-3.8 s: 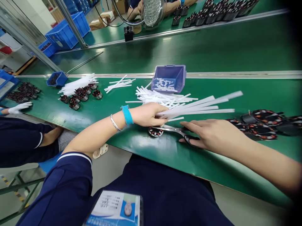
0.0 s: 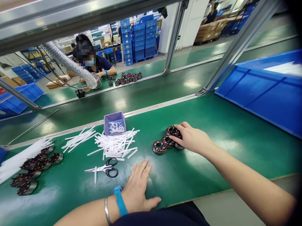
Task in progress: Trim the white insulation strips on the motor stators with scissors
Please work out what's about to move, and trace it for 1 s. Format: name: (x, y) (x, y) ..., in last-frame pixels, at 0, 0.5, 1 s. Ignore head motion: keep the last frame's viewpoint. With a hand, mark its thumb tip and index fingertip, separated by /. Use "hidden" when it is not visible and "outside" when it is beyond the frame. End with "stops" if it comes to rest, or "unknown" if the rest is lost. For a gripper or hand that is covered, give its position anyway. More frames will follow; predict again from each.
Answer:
right hand: (172, 134)/(177, 128) (171, 141)/(174, 131) (170, 140)/(173, 132)

